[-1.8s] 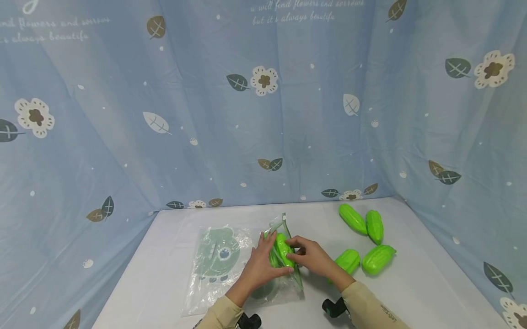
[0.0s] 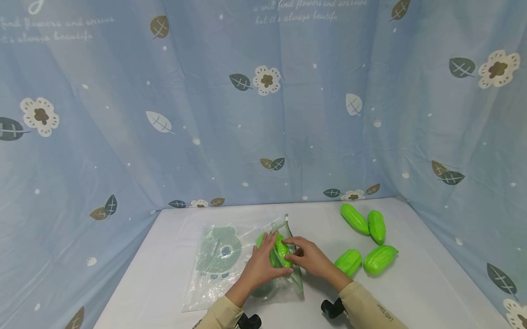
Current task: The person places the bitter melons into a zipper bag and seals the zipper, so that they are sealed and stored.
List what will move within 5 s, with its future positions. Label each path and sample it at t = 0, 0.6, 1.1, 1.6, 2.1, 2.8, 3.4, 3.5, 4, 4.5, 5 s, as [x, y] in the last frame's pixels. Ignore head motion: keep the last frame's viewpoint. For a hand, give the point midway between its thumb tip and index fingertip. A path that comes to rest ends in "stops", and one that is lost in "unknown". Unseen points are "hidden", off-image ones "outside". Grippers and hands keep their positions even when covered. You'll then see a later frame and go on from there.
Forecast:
green bitter melon: [348, 264] [348, 264] [348, 264] [348, 264] [348, 264] [344, 269] [343, 268] [343, 268] [340, 262] [330, 256] [320, 254]
right hand: [280, 250] [290, 250] [302, 250] [314, 250] [327, 254] [341, 261] [345, 264] [344, 265] [337, 262] [327, 255] [318, 253]

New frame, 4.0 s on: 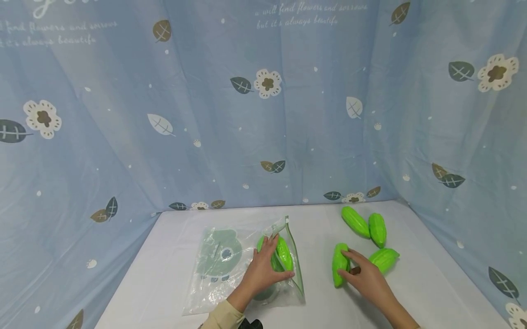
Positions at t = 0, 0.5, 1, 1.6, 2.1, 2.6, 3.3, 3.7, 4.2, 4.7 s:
green bitter melon: [341, 265] [330, 259] [321, 257] [316, 256] [317, 256] [317, 257] [309, 257] [303, 258] stops
right hand: [338, 265] [328, 258] [319, 255] [313, 255] [312, 255] [313, 256] [306, 257] [300, 258] [297, 255] [297, 255]

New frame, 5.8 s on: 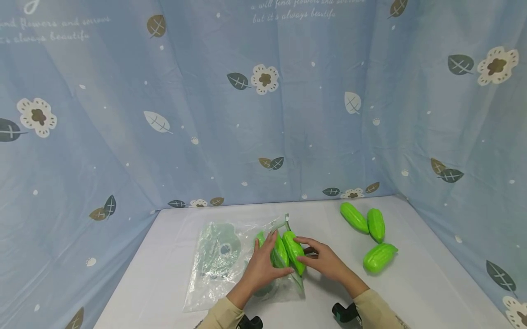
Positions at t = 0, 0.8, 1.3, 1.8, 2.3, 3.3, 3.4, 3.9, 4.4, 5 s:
green bitter melon: [294, 252] [291, 251] [288, 250] stops
right hand: [293, 250] [291, 249] [287, 249] [286, 248] [284, 249] [281, 252] [281, 252] [282, 253] [289, 252] [306, 251]

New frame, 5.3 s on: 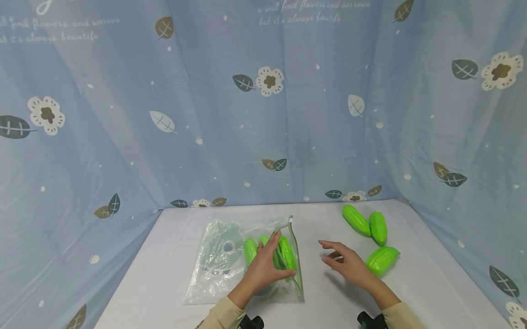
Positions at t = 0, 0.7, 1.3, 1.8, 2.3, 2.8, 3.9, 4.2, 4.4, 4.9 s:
green bitter melon: [382, 260] [382, 260] [381, 263] [380, 262] [379, 261] [364, 259] [324, 257] [319, 259] stops
right hand: [319, 252] [351, 248] [377, 247] [384, 254] [379, 256] [361, 256] [322, 259] [317, 260] stops

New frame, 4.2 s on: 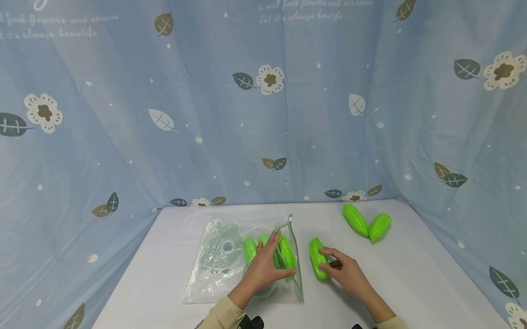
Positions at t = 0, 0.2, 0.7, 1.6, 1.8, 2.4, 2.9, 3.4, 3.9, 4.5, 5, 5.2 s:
green bitter melon: [319, 259] [318, 259] [319, 259] [310, 258] [307, 258] [304, 256] [303, 256] [302, 256] [301, 257] [298, 257] [293, 255] [291, 254]
right hand: [317, 260] [316, 260] [317, 260] [309, 264] [307, 264] [303, 262] [302, 262] [301, 262] [300, 262] [296, 258] [292, 257] [290, 255]

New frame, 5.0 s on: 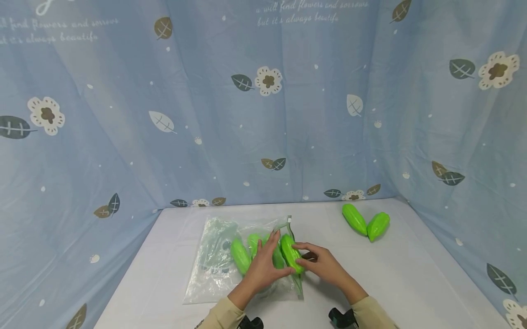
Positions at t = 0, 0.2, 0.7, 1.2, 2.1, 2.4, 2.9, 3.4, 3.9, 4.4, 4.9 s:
green bitter melon: [292, 254] [290, 253] [285, 252] stops
right hand: [291, 256] [290, 254] [285, 255] [282, 254] [288, 254] [298, 251] [314, 248] [327, 243] [338, 234] [349, 227] [355, 220]

